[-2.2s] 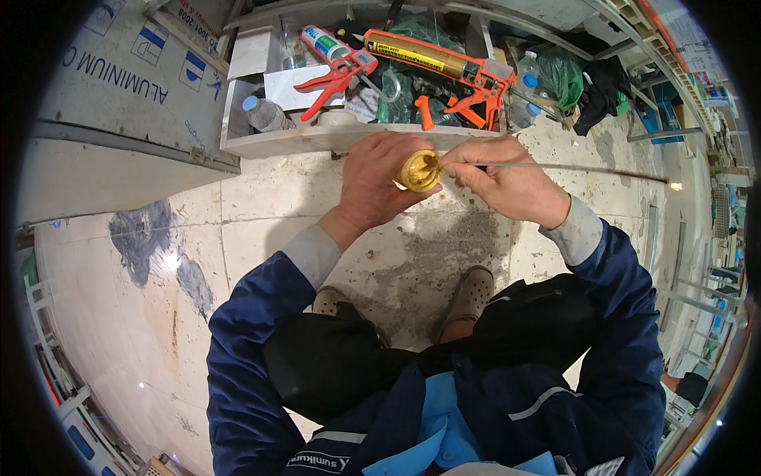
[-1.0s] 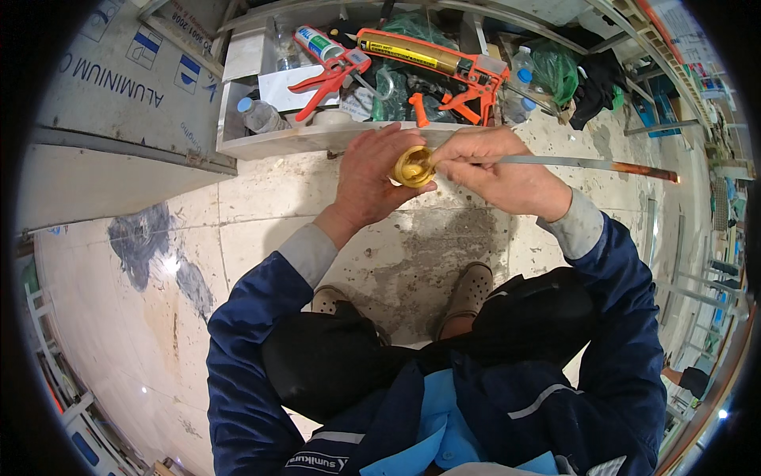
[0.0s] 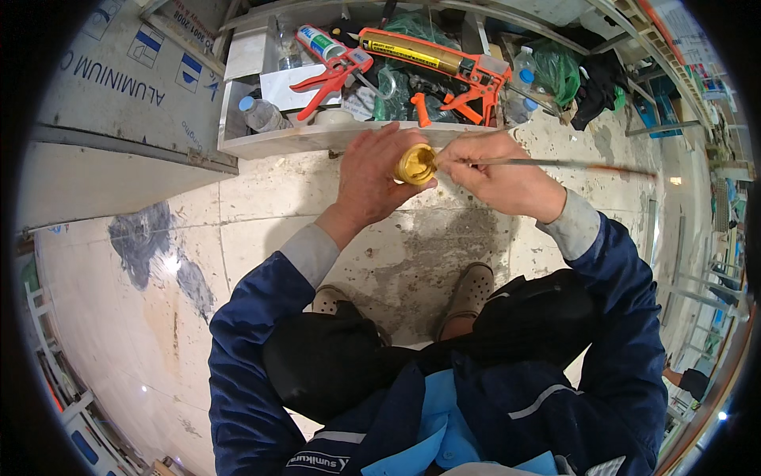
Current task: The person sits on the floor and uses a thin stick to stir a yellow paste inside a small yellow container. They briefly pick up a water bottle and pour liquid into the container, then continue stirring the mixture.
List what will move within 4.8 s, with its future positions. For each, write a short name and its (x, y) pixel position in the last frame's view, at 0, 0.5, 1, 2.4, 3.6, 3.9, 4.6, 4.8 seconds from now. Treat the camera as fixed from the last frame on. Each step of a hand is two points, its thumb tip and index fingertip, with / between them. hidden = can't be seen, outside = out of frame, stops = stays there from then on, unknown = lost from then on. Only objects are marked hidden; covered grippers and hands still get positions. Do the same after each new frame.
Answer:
long thin metal stirring strip: (541, 163) (544, 157) (535, 155) (530, 163) (528, 133) (545, 155) (533, 178) (538, 150)
left hand: (430, 187)/(423, 142) (428, 187)/(420, 141) (429, 187)/(419, 143) (424, 187)/(417, 150) (424, 189)/(414, 149) (420, 185)/(409, 147) (415, 189)/(406, 153) (413, 188)/(405, 153)
right hand: (445, 167)/(444, 165) (443, 170)/(441, 170) (442, 175)/(436, 173) (437, 173)/(433, 170) (440, 165)/(434, 171) (461, 162)/(450, 158) (459, 176)/(446, 174) (462, 170)/(449, 169)

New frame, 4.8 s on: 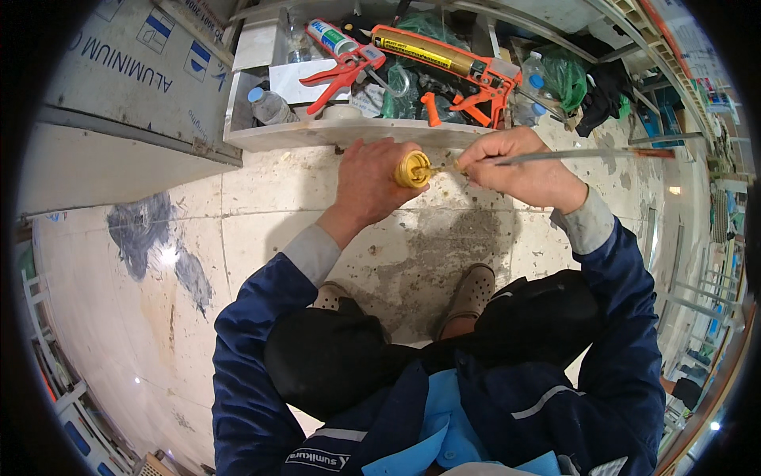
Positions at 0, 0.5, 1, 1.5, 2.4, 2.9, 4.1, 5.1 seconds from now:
small yellow jar of paste: (413, 170) (411, 168) (329, 199) (258, 165) (49, 252) hidden hidden hidden
long thin metal stirring strip: (549, 155) (545, 127) (576, 123) (602, 120) hidden hidden hidden hidden
white cotton swab: hidden hidden (544, 192) (636, 45) hidden hidden hidden hidden
left hand: (422, 186)/(415, 152) (424, 184)/(412, 146) (350, 211)/(334, 178) (291, 179)/(258, 131) (182, 364)/(74, 127) unknown
right hand: (473, 171)/(460, 170) (471, 141)/(464, 146) (541, 196)/(539, 190) (645, 44)/(639, 55) outside unknown

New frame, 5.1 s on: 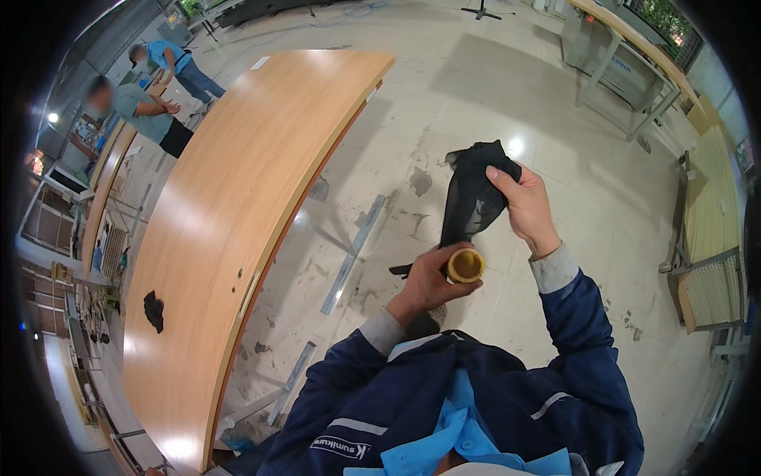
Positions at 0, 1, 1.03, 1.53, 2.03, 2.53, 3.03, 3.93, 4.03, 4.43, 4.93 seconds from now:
small yellow jar of paste: (465, 267) (444, 71) (443, 70) (412, 52) (388, 48) (365, 43) (331, 45) (320, 46) stops
white cotton swab: hidden (476, 56) (473, 53) (421, 33) (381, 29) (361, 31) (328, 36) (269, 68) (268, 68) hidden hidden
black cloth glove: (473, 196) (429, 63) (429, 62) (398, 52) (378, 50) (359, 46) (323, 49) (314, 51) stops
left hand: (475, 286)/(470, 249) (455, 76)/(440, 63) (454, 74)/(439, 62) (422, 52)/(405, 50) (395, 45)/(378, 48) (371, 42)/(357, 43) (336, 43)/(323, 47) (323, 43)/(314, 51) (322, 42)/(313, 51) unknown
right hand: (489, 174)/(479, 171) (485, 54)/(480, 58) (481, 51)/(478, 55) (427, 29)/(426, 33) (385, 23)/(383, 24) (361, 28)/(360, 28) (329, 32)/(328, 32) (273, 65)/(272, 66) stops

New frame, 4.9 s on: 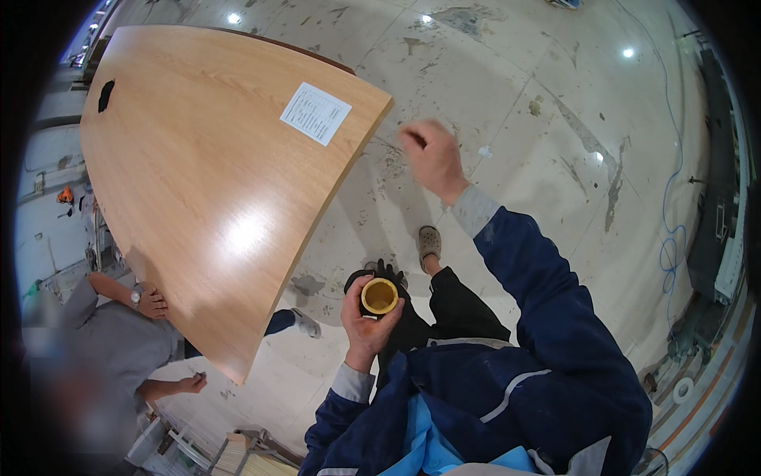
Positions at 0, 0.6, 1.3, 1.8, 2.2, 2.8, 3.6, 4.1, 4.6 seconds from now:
small yellow jar of paste: (379, 297) (379, 294) (353, 300) (341, 317) (336, 336) (345, 342) (330, 358) (326, 370) (310, 386)
white cotton swab: hidden hidden (358, 278) (349, 319) (386, 197) hidden hidden (319, 242) hidden
black cloth glove: (375, 275) (372, 277) (330, 290) (317, 308) (317, 325) (328, 330) (313, 347) (313, 358) (302, 372)
left hand: (401, 301)/(369, 277) (400, 299)/(370, 276) (368, 308)/(343, 286) (355, 323)/(331, 304) (354, 340)/(327, 322) (363, 347)/(337, 327) (346, 362)/(322, 345) (341, 371)/(315, 357) (324, 389)/(302, 375)
right hand: (403, 139)/(401, 134) (407, 128)/(407, 124) (377, 276)/(374, 270) (363, 318)/(365, 316) (389, 214)/(394, 208) (375, 171)/(377, 165) (341, 234)/(344, 229) (324, 264)/(323, 260) (313, 286)/(312, 281)

